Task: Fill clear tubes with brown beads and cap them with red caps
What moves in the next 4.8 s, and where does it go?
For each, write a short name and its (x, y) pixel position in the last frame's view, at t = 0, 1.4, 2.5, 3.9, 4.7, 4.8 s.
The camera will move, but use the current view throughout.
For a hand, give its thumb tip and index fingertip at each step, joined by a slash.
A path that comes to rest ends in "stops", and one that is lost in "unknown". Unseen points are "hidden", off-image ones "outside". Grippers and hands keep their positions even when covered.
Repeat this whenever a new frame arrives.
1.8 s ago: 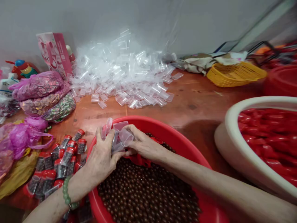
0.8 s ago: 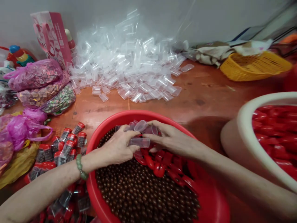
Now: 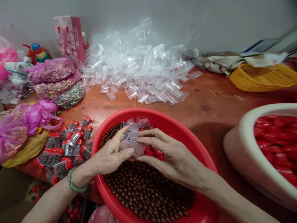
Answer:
clear plastic tube: hidden (123, 142) (121, 163) (115, 157) (115, 154) (114, 154)
left hand: (139, 151)/(131, 128) (120, 144)/(124, 141) (130, 168)/(131, 166) (122, 163)/(124, 157) (122, 160)/(124, 155) (121, 159)/(123, 154)
right hand: (139, 155)/(133, 145) (122, 160)/(113, 163) (128, 168)/(120, 157) (143, 154)/(143, 152) (137, 151)/(137, 151) (138, 150)/(137, 151)

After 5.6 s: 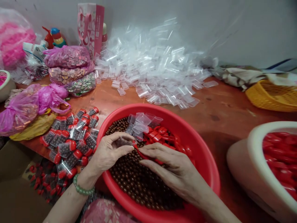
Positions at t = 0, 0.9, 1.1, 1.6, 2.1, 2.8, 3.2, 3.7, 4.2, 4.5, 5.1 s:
clear plastic tube: (124, 144) (120, 139) (121, 140) (123, 144) (122, 143) (125, 145) (128, 144) (124, 142) (122, 142) (121, 144) (127, 149)
red cap: (139, 151) (134, 141) (134, 138) (126, 137) (125, 138) (127, 139) (131, 139) (126, 133) (124, 134) (123, 134) (128, 140)
left hand: (135, 148)/(136, 141) (129, 143)/(129, 136) (131, 145)/(130, 139) (134, 150)/(134, 145) (132, 149)/(134, 144) (134, 148)/(136, 146) (132, 148)/(132, 149) (135, 144)/(133, 144) (133, 143)/(137, 141) (128, 138)/(137, 140) (123, 130)/(131, 140)
right hand: (142, 160)/(136, 155) (132, 145)/(126, 136) (134, 142)/(129, 136) (130, 141)/(124, 135) (131, 142)/(122, 139) (133, 141)/(127, 142) (132, 142)/(129, 142) (118, 154)/(122, 131) (119, 149)/(120, 129) (119, 149)/(117, 129) (127, 153)/(123, 132)

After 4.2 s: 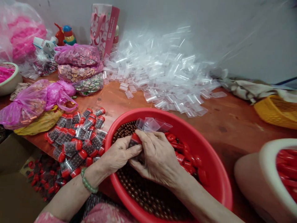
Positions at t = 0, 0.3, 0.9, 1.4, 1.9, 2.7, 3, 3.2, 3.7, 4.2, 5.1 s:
clear plastic tube: (134, 146) (134, 148) (139, 154) (95, 147) (85, 146) (72, 145) stops
red cap: (136, 138) (135, 138) (139, 143) (98, 139) (90, 142) (81, 146) stops
clear plastic tube: hidden hidden hidden hidden (153, 129) (134, 146) (132, 146) (134, 148) (145, 148) (144, 150) (141, 148)
left hand: (150, 148)/(151, 146) (145, 142)/(151, 144) (136, 133)/(143, 144) (99, 133)/(105, 138) (103, 136)/(103, 127) (127, 144)/(133, 143) (128, 142)/(134, 135) (124, 147)/(133, 130) (149, 153)/(155, 144) (147, 155)/(151, 155) (147, 155)/(151, 155)
right hand: (131, 153)/(133, 132) (131, 153)/(131, 132) (138, 157)/(138, 136) (151, 140)/(145, 130) (150, 136)/(149, 132) (144, 153)/(136, 156) (136, 157)/(126, 152) (132, 156)/(127, 145) (146, 155)/(143, 150) (147, 154)/(141, 149) (146, 153)/(148, 153)

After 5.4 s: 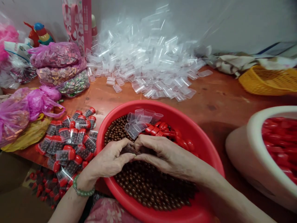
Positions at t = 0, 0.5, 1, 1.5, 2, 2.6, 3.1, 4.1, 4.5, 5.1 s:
clear plastic tube: (129, 149) (125, 145) (128, 144) (131, 147) (132, 145) (129, 145) (132, 148) (140, 155) (136, 153) (134, 149)
red cap: hidden hidden (157, 144) (159, 141) (164, 153) (148, 153) (152, 159) (155, 145) (144, 146) (145, 142)
left hand: (134, 156)/(137, 156) (137, 154)/(134, 145) (139, 156)/(139, 141) (141, 155)/(143, 147) (146, 157)/(144, 144) (150, 161)/(141, 144) (147, 159)/(143, 154) (145, 163)/(152, 158) (143, 162)/(151, 155) (140, 157)/(147, 152)
right hand: (135, 155)/(140, 157) (146, 158)/(143, 152) (164, 149)/(155, 147) (161, 145)/(161, 147) (168, 151)/(163, 148) (155, 154)/(148, 151) (151, 162)/(146, 160) (157, 148)/(152, 136) (148, 151)/(141, 136) (154, 150)/(142, 137)

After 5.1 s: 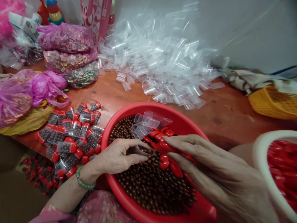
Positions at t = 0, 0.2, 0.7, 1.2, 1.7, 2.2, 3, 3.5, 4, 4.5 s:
clear plastic tube: (143, 151) (139, 151) (137, 150) (138, 150) (137, 153) (144, 142) (137, 149) (114, 156) (64, 147) (64, 147)
red cap: (162, 147) (153, 146) (144, 143) (142, 138) (142, 141) (152, 131) (141, 138) (119, 149) (93, 150) (73, 150)
left hand: (149, 160)/(156, 155) (149, 161)/(158, 156) (146, 157)/(151, 156) (148, 146)/(149, 159) (133, 128)/(153, 154) (128, 123)/(145, 136) (139, 125)/(145, 146) (111, 141)/(121, 159) (103, 139)/(103, 128) (126, 144)/(127, 141)
right hand: (169, 156)/(162, 141) (157, 151)/(149, 138) (147, 149)/(141, 142) (132, 155)/(136, 131) (131, 156)/(135, 133) (139, 142)/(159, 118) (132, 151)/(136, 129) (133, 156)/(132, 134) (144, 138)/(149, 136) (145, 141)/(131, 134)

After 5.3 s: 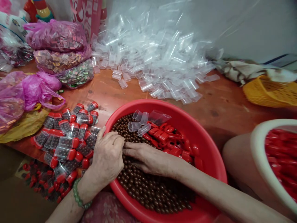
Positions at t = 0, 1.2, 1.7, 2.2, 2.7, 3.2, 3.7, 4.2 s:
clear plastic tube: (125, 147) (136, 143) (141, 147) (137, 146) (140, 147) (141, 150) (137, 144) (137, 144)
red cap: hidden hidden hidden hidden (158, 146) (169, 144) (163, 147) (161, 147)
left hand: (120, 143)/(126, 143) (146, 152)/(146, 143) (145, 153)/(149, 147) (143, 150)/(146, 146) (148, 155)/(149, 147) (152, 158)/(152, 150) (146, 152)/(147, 145) (145, 151)/(147, 146)
right hand: (133, 160)/(120, 157) (136, 154)/(130, 151) (143, 129)/(133, 122) (170, 150)/(162, 151) (163, 151)/(157, 152) (169, 150)/(159, 139) (168, 152)/(157, 146) (165, 151)/(153, 146)

